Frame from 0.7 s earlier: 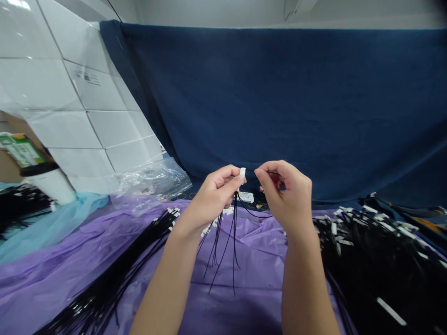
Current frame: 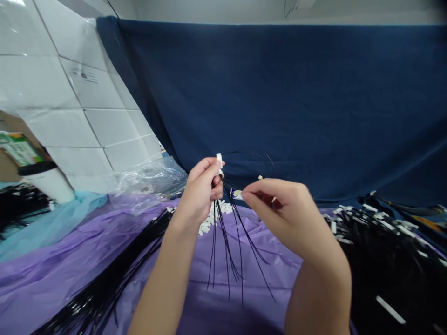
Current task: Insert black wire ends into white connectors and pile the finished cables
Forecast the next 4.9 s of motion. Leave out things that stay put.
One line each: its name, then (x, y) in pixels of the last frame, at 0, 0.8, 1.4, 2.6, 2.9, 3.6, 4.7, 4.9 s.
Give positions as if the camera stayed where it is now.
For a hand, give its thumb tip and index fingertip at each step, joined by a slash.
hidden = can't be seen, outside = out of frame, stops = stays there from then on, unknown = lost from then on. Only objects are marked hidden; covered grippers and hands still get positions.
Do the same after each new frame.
black wire bundle with white connectors: (222, 191) (226, 189) (224, 189) (224, 188) (231, 186) stops
left hand: (223, 162)/(224, 167) (227, 162)/(229, 168) (227, 163)/(229, 167) (225, 159)/(225, 164) (233, 164)/(233, 168) (230, 161)/(231, 165) stops
right hand: (250, 194)/(242, 201) (233, 191)/(227, 191) (229, 193)/(223, 193) (289, 165)/(289, 169) (309, 155)/(330, 155) (267, 174)/(269, 180) (265, 179)/(267, 182) (263, 182)/(264, 185)

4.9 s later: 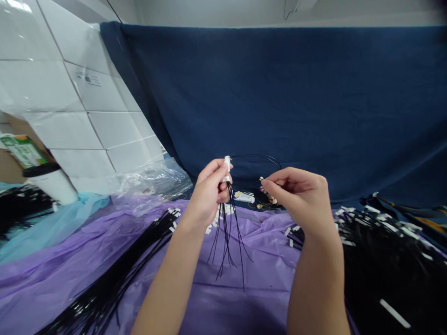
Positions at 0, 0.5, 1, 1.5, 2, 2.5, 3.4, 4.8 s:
black wire bundle with white connectors: (230, 186) (232, 188) (236, 192) (236, 193) (228, 187) (228, 189) (227, 189) (234, 188)
left hand: (230, 163)/(232, 169) (237, 165)/(236, 171) (245, 171)/(245, 178) (247, 174)/(242, 182) (227, 163)/(228, 169) (227, 163)/(229, 168) (230, 165)/(227, 172) (241, 166)/(240, 169)
right hand: (264, 183)/(265, 186) (270, 174)/(270, 178) (264, 172)/(258, 174) (264, 174)/(258, 179) (246, 192)/(242, 198) (237, 200)/(231, 206) (272, 163)/(272, 154) (269, 169)/(266, 176)

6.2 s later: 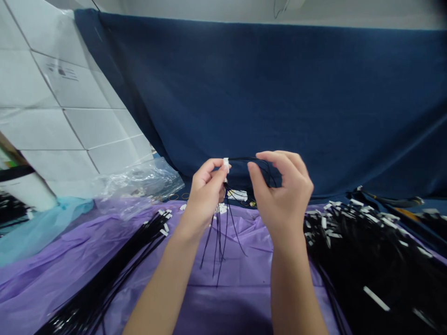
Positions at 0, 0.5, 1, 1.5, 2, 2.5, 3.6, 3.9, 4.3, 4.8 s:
black wire bundle with white connectors: (226, 188) (213, 183) (212, 181) (215, 184) (215, 186) (220, 187) (224, 192) (223, 191) (214, 184) (213, 181)
left hand: (229, 164)/(230, 168) (210, 158)/(211, 162) (209, 158)/(208, 161) (215, 162)/(214, 166) (218, 162)/(219, 168) (223, 165)/(226, 169) (235, 171)/(234, 179) (232, 170)/(233, 178) (213, 161)/(214, 166) (208, 161)/(207, 164)
right hand: (256, 165)/(257, 157) (229, 198)/(223, 201) (235, 190)/(232, 198) (275, 156)/(272, 151) (268, 162)/(267, 163) (256, 169)/(255, 172) (251, 171)/(247, 175) (247, 173)/(243, 177) (257, 174)/(250, 171) (224, 193)/(223, 184)

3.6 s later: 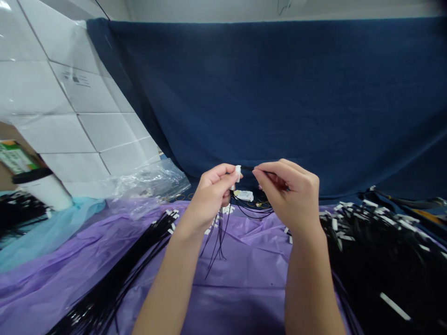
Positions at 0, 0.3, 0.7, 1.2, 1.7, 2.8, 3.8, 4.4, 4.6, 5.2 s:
black wire bundle with white connectors: (232, 193) (230, 192) (221, 185) (220, 182) (218, 182) (232, 189) (236, 192) (235, 192) (224, 186) (217, 184)
left hand: (242, 171)/(242, 179) (239, 171)/(241, 178) (220, 162)/(221, 166) (215, 162)/(214, 165) (215, 161)/(214, 165) (239, 169)/(238, 171) (249, 172)/(248, 177) (245, 169)/(245, 175) (224, 160)/(225, 164) (209, 155)/(211, 160)
right hand: (258, 172)/(255, 176) (255, 173)/(251, 177) (266, 174)/(258, 172) (231, 194)/(230, 185) (304, 154)/(295, 156) (264, 173)/(260, 177) (257, 172)/(256, 180) (257, 171)/(258, 171) (259, 179)/(257, 183) (229, 198)/(242, 212)

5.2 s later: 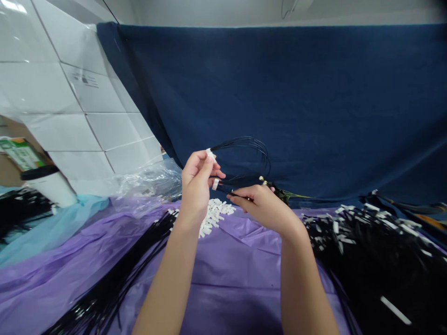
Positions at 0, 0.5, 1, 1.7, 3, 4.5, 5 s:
black wire bundle with white connectors: (221, 184) (217, 192) (217, 196) (214, 197) (207, 196) (219, 200) (218, 201)
left hand: (214, 155)/(215, 161) (217, 158)/(216, 162) (220, 161)/(221, 165) (219, 164)/(220, 166) (220, 169)/(215, 171) (231, 169)/(230, 176) (232, 170)/(231, 176)
right hand: (232, 198)/(245, 212) (227, 207)/(227, 213) (219, 214)/(226, 217) (221, 212)/(224, 218) (278, 167)/(277, 165) (254, 176)/(258, 183) (255, 178)/(254, 182)

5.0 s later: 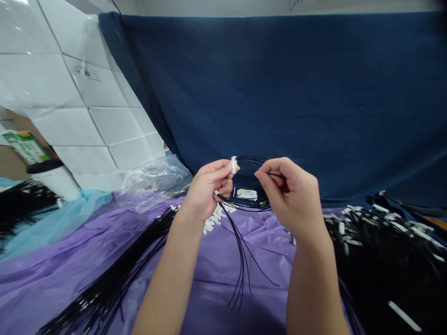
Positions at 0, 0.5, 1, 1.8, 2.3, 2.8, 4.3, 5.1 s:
black wire bundle with white connectors: (221, 198) (221, 199) (224, 198) (223, 191) (229, 188) (227, 189) (224, 194) (227, 196)
left hand: (236, 167)/(236, 173) (236, 168)/(235, 173) (239, 168)/(237, 174) (221, 160)/(222, 163) (227, 163)/(226, 166) (224, 162)/(222, 167) (234, 161)/(234, 164) (237, 164)/(238, 167)
right hand: (261, 174)/(260, 179) (255, 176)/(253, 180) (252, 176)/(249, 181) (237, 200)/(233, 209) (241, 191)/(239, 196) (278, 171)/(281, 169) (262, 181)/(256, 178) (258, 171)/(252, 175)

